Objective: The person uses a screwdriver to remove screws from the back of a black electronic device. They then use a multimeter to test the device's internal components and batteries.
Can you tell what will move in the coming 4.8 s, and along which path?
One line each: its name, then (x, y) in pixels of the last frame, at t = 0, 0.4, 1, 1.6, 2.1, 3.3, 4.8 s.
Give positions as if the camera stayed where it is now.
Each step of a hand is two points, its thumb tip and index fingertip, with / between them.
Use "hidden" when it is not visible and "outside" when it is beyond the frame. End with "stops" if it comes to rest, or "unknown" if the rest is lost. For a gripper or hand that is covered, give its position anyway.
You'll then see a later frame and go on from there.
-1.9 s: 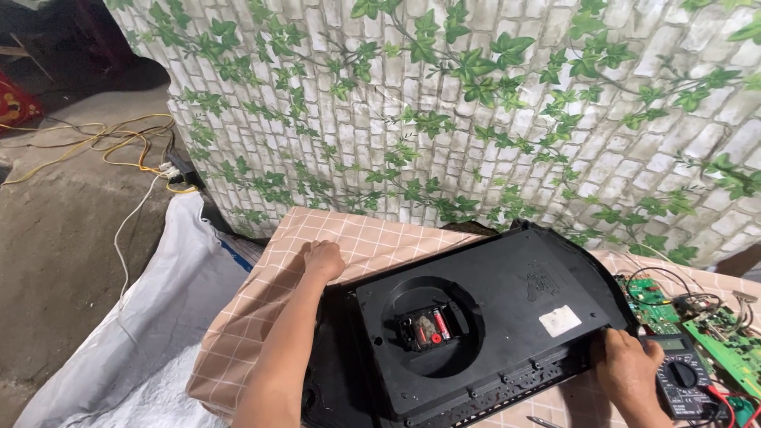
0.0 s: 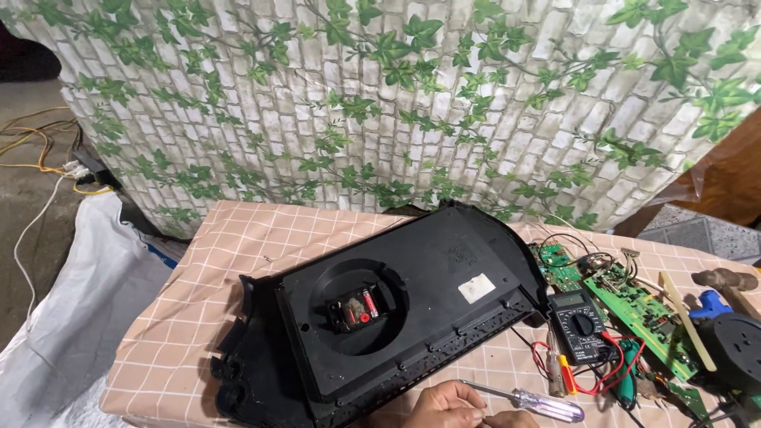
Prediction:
screwdriver with clear purple handle: (529, 402) (529, 402) (529, 402) (529, 402) (529, 402) hidden (512, 394)
left hand: (480, 412)/(484, 404) (477, 402)/(485, 396) (454, 400)/(452, 388) (458, 402)/(454, 390) (461, 399)/(460, 388) (434, 345)/(474, 345) (439, 355)/(476, 365)

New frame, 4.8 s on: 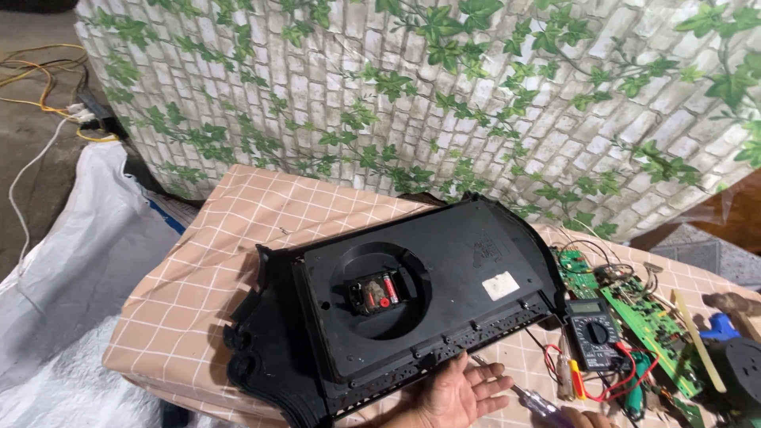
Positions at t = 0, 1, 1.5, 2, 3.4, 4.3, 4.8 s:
screwdriver with clear purple handle: (530, 399) (537, 364) (539, 327) (535, 321) (535, 313) stops
left hand: (463, 354)/(498, 368) (477, 417)/(475, 376) (476, 426)/(472, 379) (484, 423)/(475, 379) (454, 365)/(451, 344) (472, 337)/(470, 329) (533, 335)/(530, 316)
right hand: (544, 418)/(552, 395) (552, 370)/(553, 348) (550, 333)/(557, 307) (543, 325)/(550, 301) (534, 317)/(544, 299) (524, 314)/(540, 296) (525, 312)/(546, 309)

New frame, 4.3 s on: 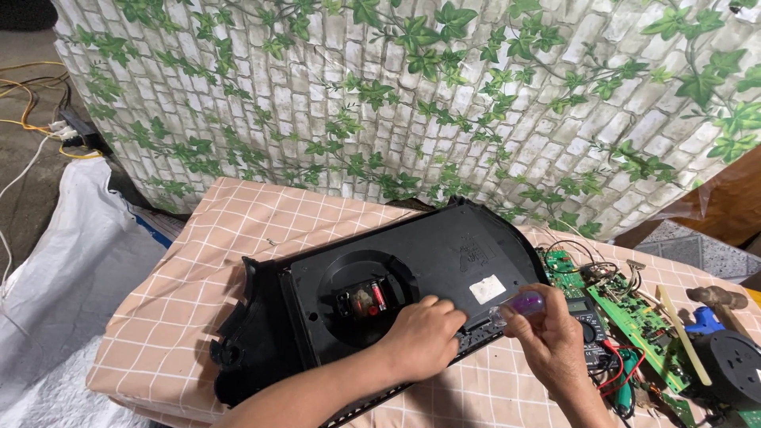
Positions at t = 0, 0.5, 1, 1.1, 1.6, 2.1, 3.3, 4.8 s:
left hand: (456, 338)/(454, 330) (515, 333)/(512, 315) (498, 329)/(496, 319) (499, 329)/(495, 318) (508, 334)/(500, 315) (509, 334)/(507, 323) stops
right hand: (505, 313)/(521, 294) (506, 311)/(527, 307) (513, 315)/(501, 290) (512, 312)/(501, 288) (515, 309)/(519, 284) (516, 316)/(525, 292) (528, 318)/(517, 292) (509, 322)/(551, 319)

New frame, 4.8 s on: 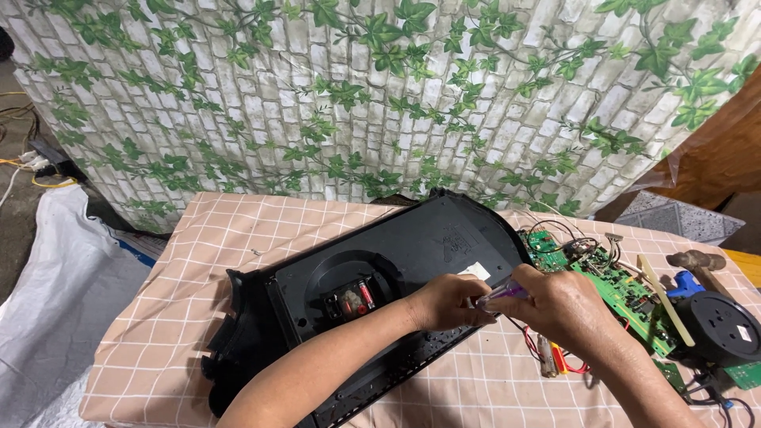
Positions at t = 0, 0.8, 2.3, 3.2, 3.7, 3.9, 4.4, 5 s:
right hand: (490, 306)/(530, 299) (494, 304)/(535, 300) (496, 303)/(506, 289) (501, 302)/(505, 284) (488, 301)/(524, 299) (491, 303)/(510, 290) (497, 300)/(505, 283) (497, 292)/(526, 297)

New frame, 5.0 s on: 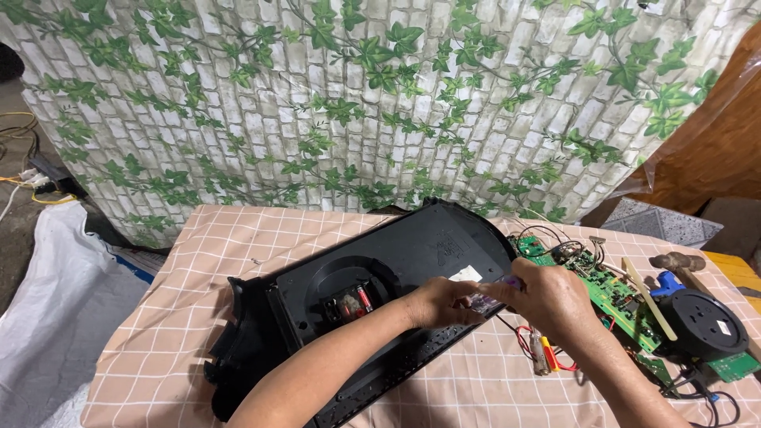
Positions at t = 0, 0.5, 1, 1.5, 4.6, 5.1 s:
screwdriver with clear purple handle: (490, 295) (535, 279) (531, 271) (528, 270) hidden hidden
left hand: (482, 318)/(487, 296) (463, 320)/(485, 294) (468, 316)/(486, 295) (468, 317)/(486, 295) (262, 255)/(260, 242) (238, 271)/(239, 269)
right hand: (487, 288)/(514, 292) (546, 267)/(556, 267) (541, 258)/(549, 261) (537, 260)/(545, 258) unknown

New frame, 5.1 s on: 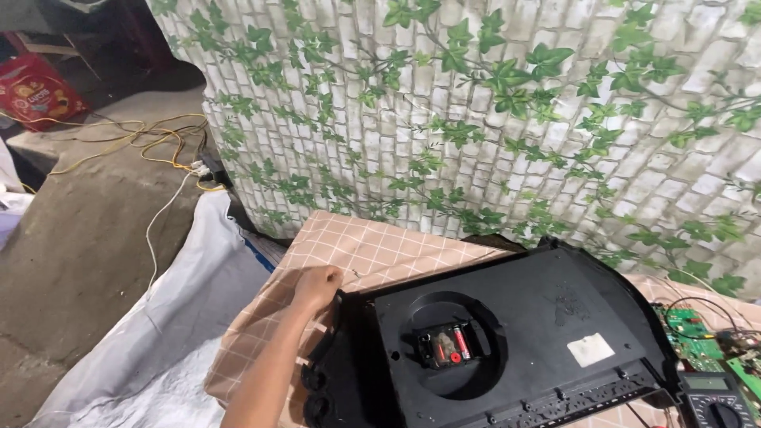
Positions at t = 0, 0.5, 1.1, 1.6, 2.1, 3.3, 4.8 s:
black multimeter with test leads: (717, 407) (717, 407) (733, 409) outside outside outside hidden
tool with worn brown handle: outside outside outside (676, 421) (670, 379) hidden (671, 382)
left hand: (341, 279)/(342, 276) (359, 264)/(344, 269) (348, 278)/(334, 259) (396, 322)/(392, 289) (621, 421)/(632, 397) (658, 402)/(662, 395) outside

